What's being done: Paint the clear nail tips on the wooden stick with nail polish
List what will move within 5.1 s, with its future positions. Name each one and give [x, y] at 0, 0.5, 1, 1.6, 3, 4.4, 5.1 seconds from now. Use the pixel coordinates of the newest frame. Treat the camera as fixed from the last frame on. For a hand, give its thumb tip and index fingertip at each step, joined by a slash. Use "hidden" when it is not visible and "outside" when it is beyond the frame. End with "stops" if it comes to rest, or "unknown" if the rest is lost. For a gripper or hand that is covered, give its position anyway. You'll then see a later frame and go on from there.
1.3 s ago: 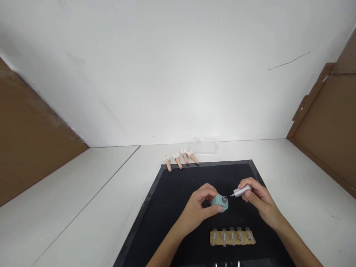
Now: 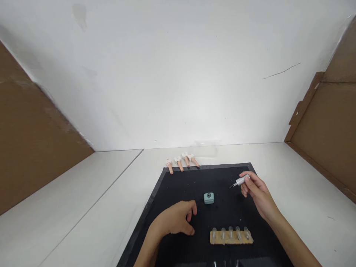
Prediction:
silver polish cap with brush: [241, 180] [242, 179] [242, 178] [251, 172] [238, 203] [252, 203] [250, 183]
wooden stick with clear nail tips: [231, 237] [231, 236] [235, 234] [211, 230] [219, 232] [220, 225] [213, 193]
left hand: [189, 234]/[197, 218] [207, 250]/[212, 234] [213, 240]/[218, 230] [198, 198]/[209, 195] [220, 202]/[230, 204] [180, 262]/[204, 218] [204, 191]/[202, 189]
right hand: [244, 175]/[239, 178] [245, 174]/[240, 176] [245, 173]/[241, 175] [255, 168]/[250, 169] [225, 217]/[215, 202] [232, 226]/[230, 205] [239, 191]/[238, 182]

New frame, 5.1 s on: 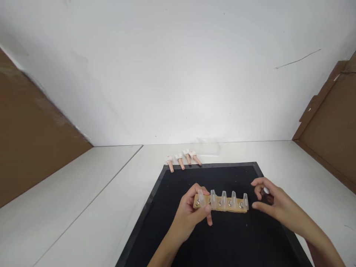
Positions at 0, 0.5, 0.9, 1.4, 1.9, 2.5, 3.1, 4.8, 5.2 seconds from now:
silver polish cap with brush: [265, 191] [264, 196] [256, 209] [256, 210] [261, 200] [264, 192] [262, 194] [236, 192] [243, 194]
wooden stick with clear nail tips: [221, 203] [242, 235] [241, 233] [241, 235] [244, 231] [238, 229] [244, 233] [239, 236] [241, 237]
left hand: [211, 204]/[208, 199] [239, 237]/[227, 223] [239, 234]/[226, 221] [238, 231]/[225, 221] [234, 212]/[232, 213] [226, 202]/[220, 208] [227, 209]/[223, 216] [219, 219]/[219, 222] [220, 220]/[219, 227]
right hand: [251, 200]/[249, 189] [261, 198]/[258, 185] [258, 217]/[254, 206] [260, 213]/[250, 197] [265, 198]/[259, 188] [268, 186]/[261, 181] [265, 188]/[258, 183] [232, 204]/[229, 186] [247, 196]/[238, 182]

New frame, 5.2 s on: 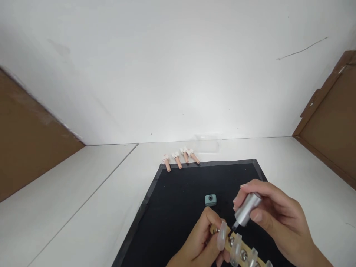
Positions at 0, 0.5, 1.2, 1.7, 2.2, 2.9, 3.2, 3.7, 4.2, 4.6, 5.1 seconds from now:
silver polish cap with brush: [247, 209] [242, 207] [239, 217] [243, 204] [229, 187] [217, 198] [214, 201] [222, 195] stops
wooden stick with clear nail tips: [243, 254] [245, 251] [249, 251] [247, 247] [203, 219] outside outside [205, 266] outside stops
left hand: [219, 233]/[218, 239] [224, 230]/[222, 236] [228, 228]/[225, 236] [228, 225]/[224, 234] [186, 192]/[184, 196] [194, 212]/[189, 212] [205, 215]/[199, 215] [200, 211]/[192, 211] [201, 213]/[193, 213] [202, 214]/[194, 213] [201, 216]/[194, 213]
right hand: [252, 210]/[241, 194] [246, 209]/[238, 193] [245, 218]/[230, 201] [245, 203]/[236, 188] [228, 185]/[225, 180] [217, 198]/[210, 196] [213, 201]/[205, 199] [222, 194]/[214, 188] stops

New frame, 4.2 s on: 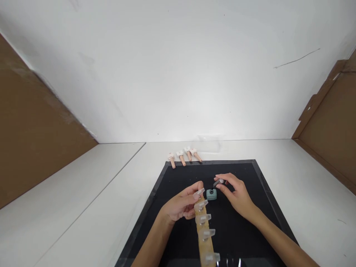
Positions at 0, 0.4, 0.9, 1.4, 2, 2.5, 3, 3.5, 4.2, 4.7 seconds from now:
silver polish cap with brush: [219, 182] [218, 183] [218, 183] [218, 183] [235, 175] [226, 193] [224, 190] [230, 189] stops
wooden stick with clear nail tips: [204, 234] [204, 234] [205, 234] [204, 233] [220, 236] [223, 231] [222, 229] [224, 229] stops
left hand: [201, 193]/[195, 196] [201, 194]/[196, 196] [201, 195]/[195, 196] [200, 194]/[195, 196] [212, 200]/[206, 202] [218, 206]/[214, 210] [218, 207]/[213, 210] [218, 204]/[213, 207] [219, 205]/[214, 210] [221, 208]/[214, 212]
right hand: [218, 183]/[213, 178] [218, 183]/[213, 179] [218, 183]/[212, 179] [218, 182]/[213, 179] [236, 175]/[233, 168] [231, 192]/[223, 183] [228, 190]/[221, 180] [234, 189]/[229, 179] [232, 187]/[227, 179] [232, 186]/[227, 179]

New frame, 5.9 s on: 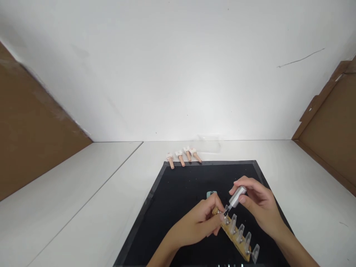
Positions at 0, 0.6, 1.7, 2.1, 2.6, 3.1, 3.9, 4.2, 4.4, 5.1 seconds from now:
silver polish cap with brush: [236, 197] [233, 201] [234, 198] [234, 199] [235, 193] [238, 190] [238, 203] [238, 202] stops
wooden stick with clear nail tips: [233, 234] [233, 233] [236, 240] [236, 239] [235, 239] [236, 241] [232, 250] [230, 250] [230, 251] [227, 253]
left hand: [227, 213]/[218, 216] [227, 212]/[219, 216] [224, 209]/[217, 212] [224, 209]/[216, 212] [225, 211]/[217, 213] [225, 211]/[217, 212] [225, 219]/[231, 216] [223, 218]/[223, 216] [222, 219]/[221, 216] [220, 219]/[219, 218]
right hand: [239, 194]/[232, 186] [233, 199]/[227, 191] [236, 195]/[232, 188] [236, 196]/[232, 189] [237, 191]/[232, 185] [239, 190]/[234, 183] [242, 202]/[237, 195] [242, 203]/[236, 194] [244, 202]/[237, 193] [246, 204]/[239, 193]

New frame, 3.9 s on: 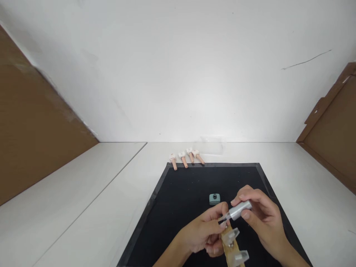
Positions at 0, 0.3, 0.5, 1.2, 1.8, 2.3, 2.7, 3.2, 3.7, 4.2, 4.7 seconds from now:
silver polish cap with brush: [239, 211] [240, 210] [241, 209] [242, 209] [242, 203] [238, 212] [246, 203] [243, 207] [239, 213] [246, 207] [242, 211]
wooden stick with clear nail tips: [233, 257] [231, 257] [231, 259] [228, 260] [224, 261] [233, 260] [231, 262] [230, 262] [231, 260] stops
left hand: [227, 225]/[232, 222] [224, 225]/[224, 221] [223, 226]/[222, 222] [222, 226]/[220, 224] [218, 224]/[218, 225] [227, 236]/[228, 231] [225, 235]/[224, 231] [224, 234]/[222, 229] [224, 235]/[229, 230] [221, 232]/[221, 229] [222, 232]/[221, 228]
right hand: [243, 210]/[238, 203] [244, 211]/[238, 202] [245, 210]/[239, 201] [247, 213]/[241, 201] [246, 201]/[242, 196] [242, 210]/[234, 202] [248, 199]/[240, 190] [245, 202]/[237, 195] [244, 212]/[235, 203] [250, 205]/[242, 197] [243, 208]/[236, 202]

